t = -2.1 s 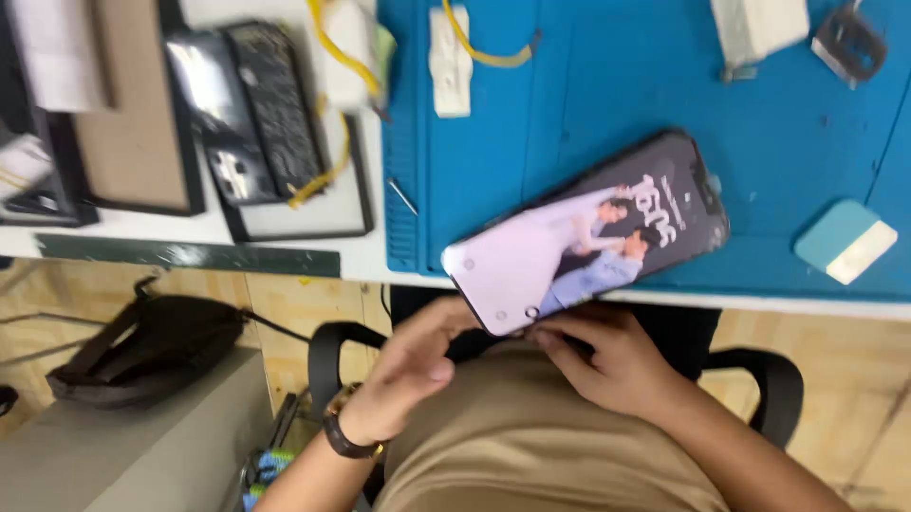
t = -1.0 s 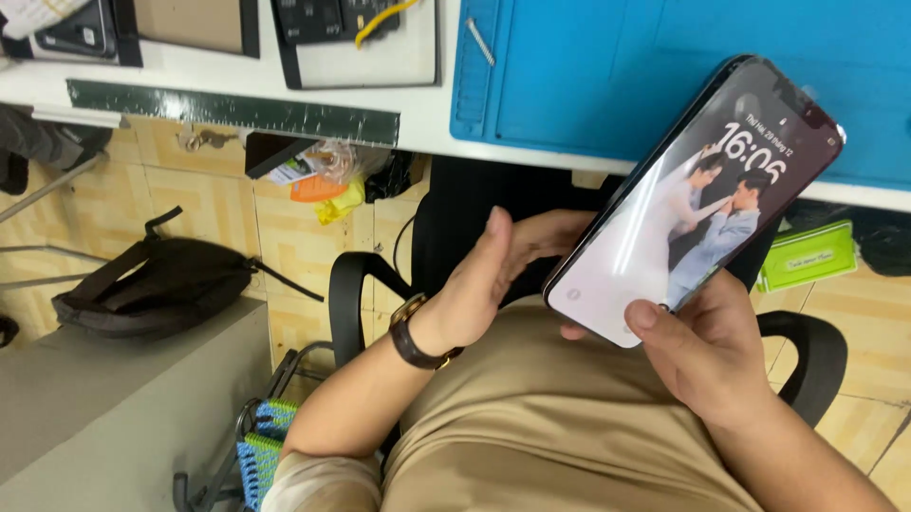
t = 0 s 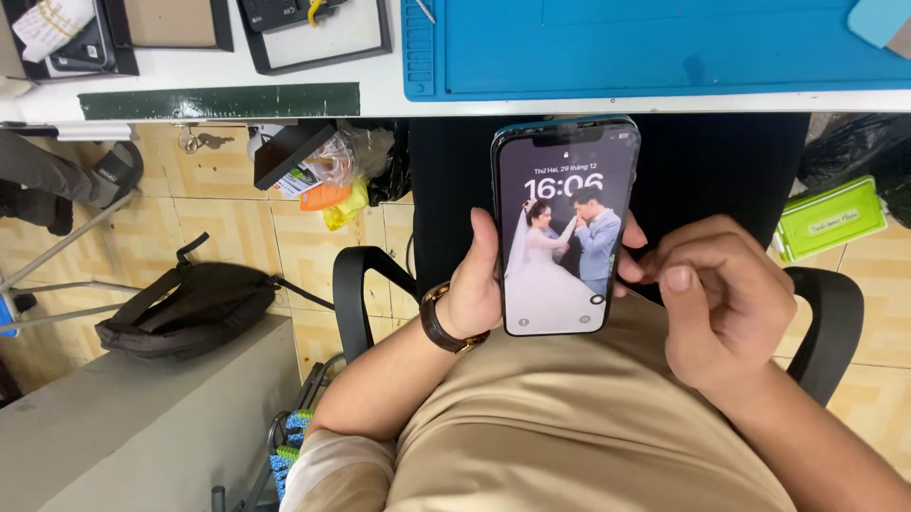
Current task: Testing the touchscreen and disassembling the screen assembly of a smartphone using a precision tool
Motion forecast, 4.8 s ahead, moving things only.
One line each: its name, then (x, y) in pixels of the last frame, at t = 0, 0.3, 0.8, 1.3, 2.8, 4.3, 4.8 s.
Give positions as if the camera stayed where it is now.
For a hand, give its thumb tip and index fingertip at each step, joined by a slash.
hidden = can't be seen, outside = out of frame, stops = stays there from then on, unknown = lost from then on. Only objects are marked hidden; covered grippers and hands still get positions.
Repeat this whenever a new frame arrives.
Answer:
black smartphone with loose screen: (564, 226) (581, 228) (596, 218) (593, 205) (594, 189) stops
left hand: (475, 218)/(610, 223) (499, 217)/(591, 224) (509, 209)/(598, 217) (506, 194)/(610, 204) (514, 178)/(599, 190) (511, 172)/(604, 185) (515, 174)/(605, 185)
right hand: (672, 265)/(660, 277) (614, 318)/(630, 244) (609, 309)/(621, 222) (610, 286)/(623, 203) (618, 265)/(610, 210) (558, 308)/(543, 241) (608, 304)/(592, 255)

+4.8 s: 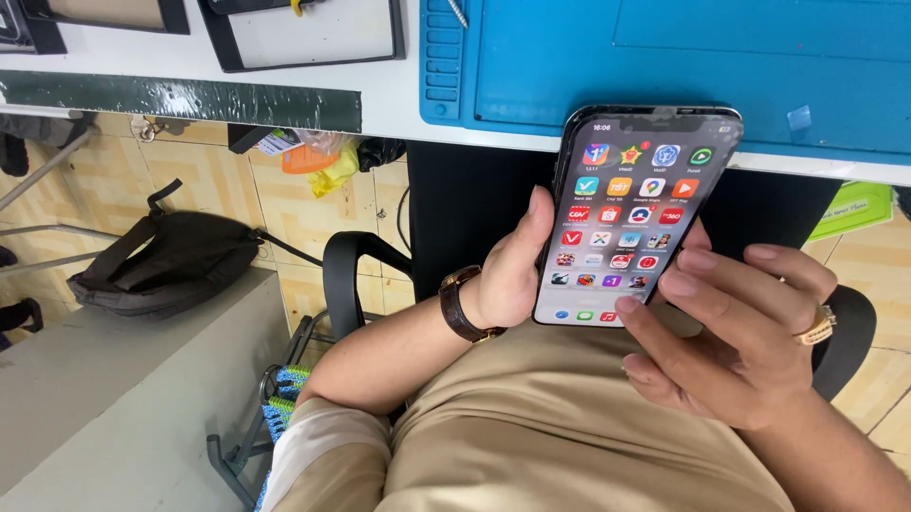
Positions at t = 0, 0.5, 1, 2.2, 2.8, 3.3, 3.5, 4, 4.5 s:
left hand: (539, 193)/(639, 209) (538, 194)/(647, 227) (538, 192)/(638, 212) (535, 194)/(650, 227) (533, 190)/(639, 196) (534, 192)/(646, 203) (535, 192)/(628, 199) (535, 195)/(639, 217) (539, 194)/(627, 193)
right hand: (640, 373)/(623, 307) (658, 398)/(629, 301) (643, 359)/(631, 274) (607, 314)/(692, 238) (630, 309)/(658, 253) (656, 335)/(640, 292) (655, 315)/(655, 281) (604, 325)/(695, 286) (640, 318)/(710, 285)

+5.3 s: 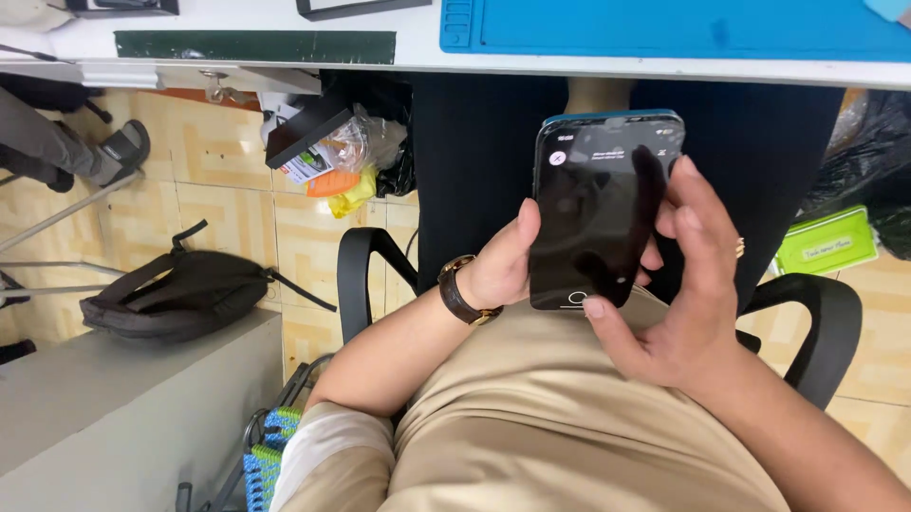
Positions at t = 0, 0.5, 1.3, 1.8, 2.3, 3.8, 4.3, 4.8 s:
black smartphone with loose screen: (602, 210) (617, 258) outside outside outside outside hidden hidden
left hand: (530, 207)/(627, 226) (479, 260)/(763, 134) outside outside outside unknown
right hand: (595, 295)/(687, 215) (619, 366)/(837, 378) (562, 177)/(793, 109) (586, 161)/outside (592, 141)/(791, 162) unknown

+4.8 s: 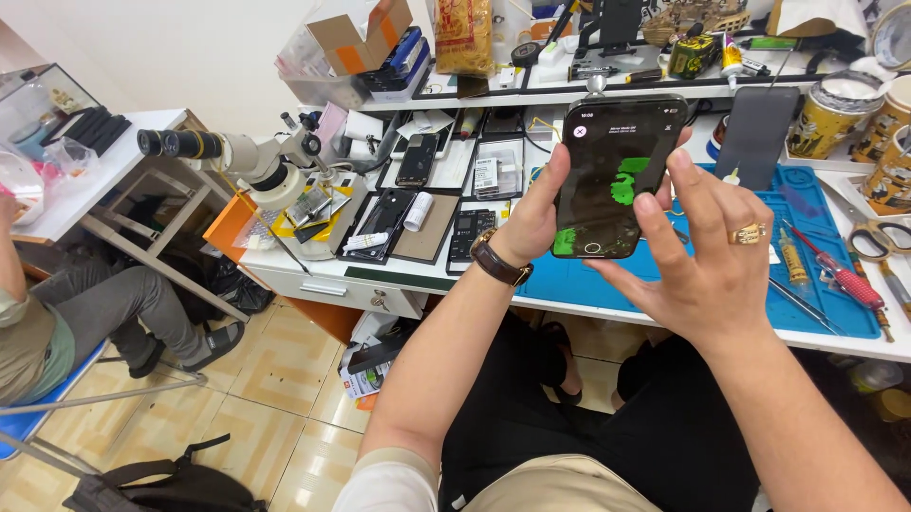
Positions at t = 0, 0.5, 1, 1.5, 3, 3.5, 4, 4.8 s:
black smartphone with loose screen: (616, 176) (615, 196) (615, 206) (615, 211) (613, 222) (612, 223) (611, 227) (611, 238)
left hand: (563, 148)/(629, 142) (568, 166)/(629, 164) (566, 179)/(641, 195) (567, 184)/(629, 190) (572, 196)/(639, 216) (570, 199)/(635, 215) (570, 202)/(632, 211) (561, 226)/(610, 217)
right hand: (582, 255)/(640, 199) (584, 267)/(631, 212) (587, 276)/(624, 220) (586, 277)/(619, 216) (584, 281)/(601, 230) (583, 284)/(599, 231) (582, 288)/(599, 234) (571, 317)/(613, 245)

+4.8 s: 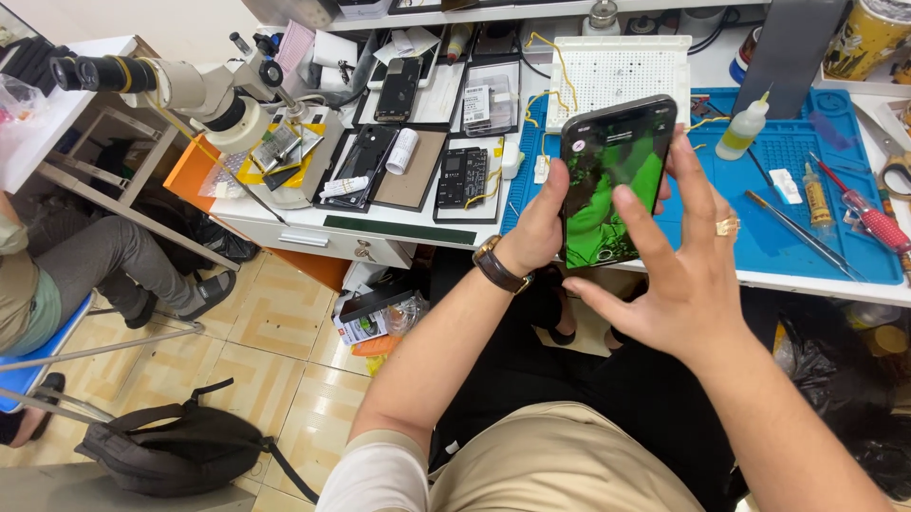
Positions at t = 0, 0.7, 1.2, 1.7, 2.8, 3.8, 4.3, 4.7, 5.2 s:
black smartphone with loose screen: (615, 182) (566, 238) (569, 236) (566, 234) (600, 249) (620, 245) (613, 253) (619, 296) (664, 157)
left hand: (557, 168)/(614, 156) (510, 276)/(580, 181) (512, 274)/(607, 212) (515, 271)/(604, 208) (547, 219)/(611, 225) (561, 208)/(585, 187) (560, 215)/(599, 202) (581, 259)/(631, 267) (619, 135)/(623, 104)
right hand: (565, 274)/(618, 194) (565, 308)/(607, 239) (566, 304)/(604, 245) (563, 312)/(597, 245) (609, 306)/(611, 276) (605, 315)/(655, 264) (632, 326)/(653, 278) (661, 314)/(635, 289) (710, 171)/(688, 136)

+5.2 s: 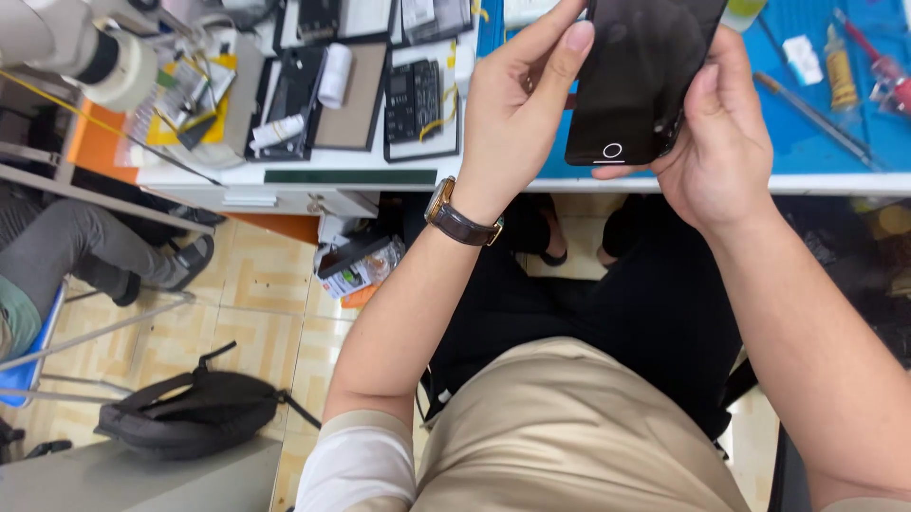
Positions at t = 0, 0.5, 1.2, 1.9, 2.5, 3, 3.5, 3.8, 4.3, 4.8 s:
black smartphone with loose screen: (645, 60) (645, 31) (634, 51) (590, 172) (566, 192) (553, 189) (549, 189) (545, 187) (545, 185) (544, 180)
left hand: (582, 37)/outside (577, 14)/outside (576, 33)/outside (506, 118)/(585, 108) (463, 166)/(553, 138) (444, 203)/(572, 81) (434, 211)/(571, 77) (432, 202)/(571, 73) (431, 204)/(557, 69) (431, 198)/(551, 62)
right hand: (706, 74)/(677, 24) (701, 53)/outside (682, 75)/(655, 23) (639, 193)/(612, 144) (536, 299)/(625, 193) (525, 262)/(596, 199) (525, 261)/(556, 212) (524, 261)/(551, 210) (517, 263)/(552, 209) (503, 283)/(554, 200)

